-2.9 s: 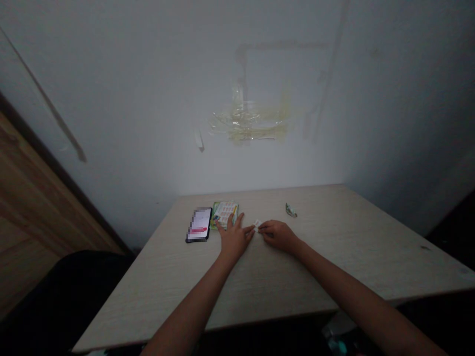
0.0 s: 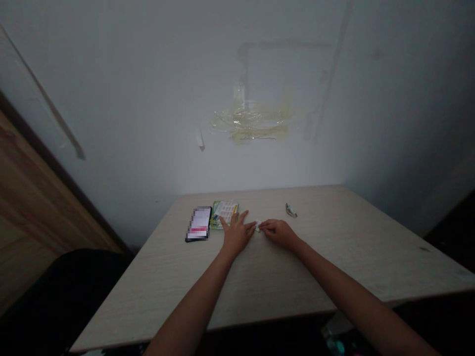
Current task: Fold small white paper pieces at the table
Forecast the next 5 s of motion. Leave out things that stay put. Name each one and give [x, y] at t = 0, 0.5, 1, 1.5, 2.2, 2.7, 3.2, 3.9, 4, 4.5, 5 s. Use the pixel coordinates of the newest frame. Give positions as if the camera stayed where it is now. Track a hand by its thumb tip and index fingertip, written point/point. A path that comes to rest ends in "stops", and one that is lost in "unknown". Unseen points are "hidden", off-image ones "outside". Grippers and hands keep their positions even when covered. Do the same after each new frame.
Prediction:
right hand: [265, 231]/[258, 231] [266, 228]/[262, 228] [263, 227]/[259, 225] [261, 225]/[257, 221] [264, 229]/[263, 230] [265, 227]/[264, 228] [266, 228]/[263, 228] [262, 227]/[263, 226] [263, 228]/[264, 226] [269, 219]/[270, 218] [265, 229]/[264, 229]

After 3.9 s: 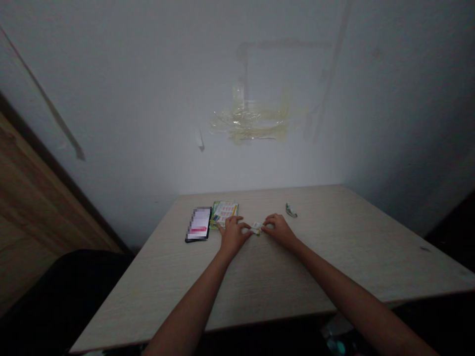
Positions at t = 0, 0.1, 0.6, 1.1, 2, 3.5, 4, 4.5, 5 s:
small white and green printed paper: [256, 228] [257, 227] [261, 219] [260, 222] [260, 229] stops
left hand: [252, 232]/[251, 229] [252, 232]/[251, 228] [248, 228]/[249, 227] [248, 227]/[250, 224] [254, 232]/[253, 232] [258, 230]/[257, 227] [260, 232]/[257, 226] [263, 237]/[258, 227] [258, 232]/[258, 225]
right hand: [262, 227]/[263, 226] [263, 228]/[264, 226] [269, 219]/[270, 218] [265, 229]/[264, 229] [265, 228]/[262, 228] [265, 227]/[262, 226] [265, 229]/[262, 226] [264, 230]/[262, 226] [263, 233]/[261, 226]

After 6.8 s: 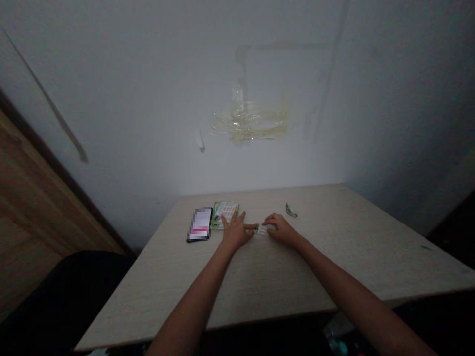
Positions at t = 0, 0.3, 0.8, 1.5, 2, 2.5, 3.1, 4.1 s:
left hand: [254, 231]/[257, 225] [254, 231]/[257, 225] [258, 233]/[258, 226] [264, 235]/[258, 226] [261, 234]/[258, 224] stops

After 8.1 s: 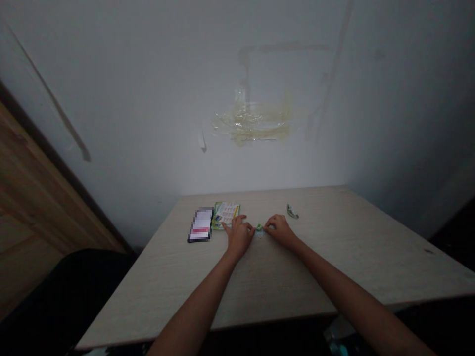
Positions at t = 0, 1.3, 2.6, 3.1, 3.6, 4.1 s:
left hand: [254, 229]/[253, 230] [256, 228]/[251, 230] [257, 229]/[257, 227] [257, 230]/[257, 230] [260, 237]/[263, 235] [261, 235]/[262, 234]

